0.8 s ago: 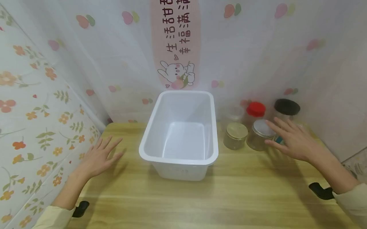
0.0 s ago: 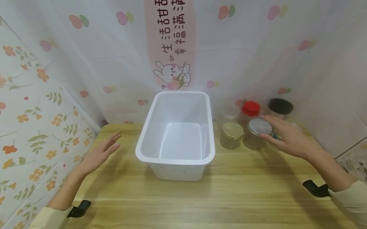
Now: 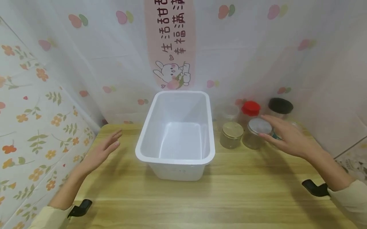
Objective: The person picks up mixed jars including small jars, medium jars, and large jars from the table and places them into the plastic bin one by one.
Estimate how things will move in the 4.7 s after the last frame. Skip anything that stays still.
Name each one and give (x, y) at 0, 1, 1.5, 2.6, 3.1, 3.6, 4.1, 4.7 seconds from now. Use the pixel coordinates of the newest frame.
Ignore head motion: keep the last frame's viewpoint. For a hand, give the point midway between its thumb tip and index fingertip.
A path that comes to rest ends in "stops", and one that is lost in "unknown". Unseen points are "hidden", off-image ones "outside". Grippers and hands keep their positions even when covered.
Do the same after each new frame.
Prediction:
small clear jar with gold lid: (231, 135) (231, 135) (231, 135) (229, 135) (228, 136) (228, 134) (229, 130) (229, 125)
left hand: (122, 136) (147, 137) stops
right hand: (263, 127) (244, 133) (236, 133) (234, 131) (233, 132) (231, 130) (233, 126) (232, 120)

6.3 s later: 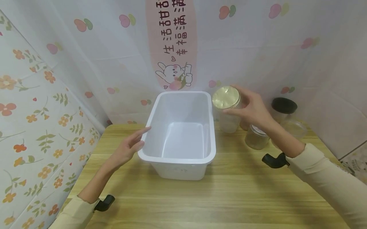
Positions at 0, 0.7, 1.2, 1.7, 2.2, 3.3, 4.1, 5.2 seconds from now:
small clear jar with gold lid: (227, 104) (220, 96) (213, 94) (206, 93) (200, 94) (187, 102) (176, 125) (176, 125)
right hand: (228, 99) (219, 90) (210, 90) (201, 90) (194, 93) (181, 101) (195, 99) (231, 103)

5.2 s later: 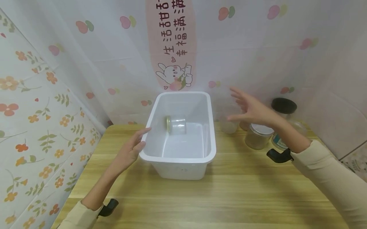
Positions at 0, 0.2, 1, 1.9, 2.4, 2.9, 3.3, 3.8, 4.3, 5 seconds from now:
right hand: (231, 103) (235, 103) (247, 106) (256, 108) (260, 114) (263, 120) (266, 123) (267, 124) (267, 126) (267, 128)

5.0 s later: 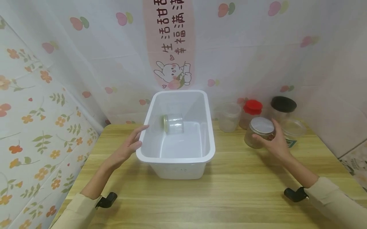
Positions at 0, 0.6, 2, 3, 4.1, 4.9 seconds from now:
medium clear jar with silver lid: (259, 133) (257, 133) (252, 131) (250, 125) (242, 117) (235, 113)
right hand: (266, 127) (265, 128) (260, 126) (257, 120) (247, 112) (238, 108)

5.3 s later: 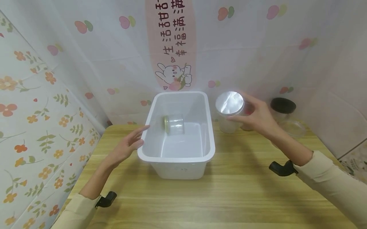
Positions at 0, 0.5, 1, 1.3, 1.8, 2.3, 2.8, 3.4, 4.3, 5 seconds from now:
medium clear jar with silver lid: (232, 110) (226, 106) (221, 103) (218, 101) (212, 99) (205, 99) (198, 101) (193, 105) (186, 118) (180, 138)
right hand: (233, 105) (225, 102) (217, 100) (212, 99) (206, 96) (199, 96) (192, 99) (185, 104) (178, 118) (184, 116)

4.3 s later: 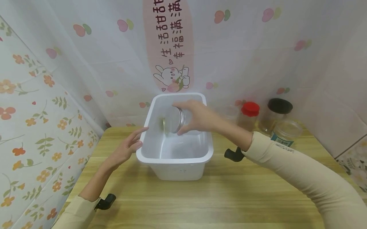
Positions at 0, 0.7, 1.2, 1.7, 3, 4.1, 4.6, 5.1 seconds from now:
medium clear jar with silver lid: (184, 120) (179, 139) stops
right hand: (176, 119) (182, 118) (196, 117) (212, 117) (238, 125) (256, 124) (269, 122) (279, 123)

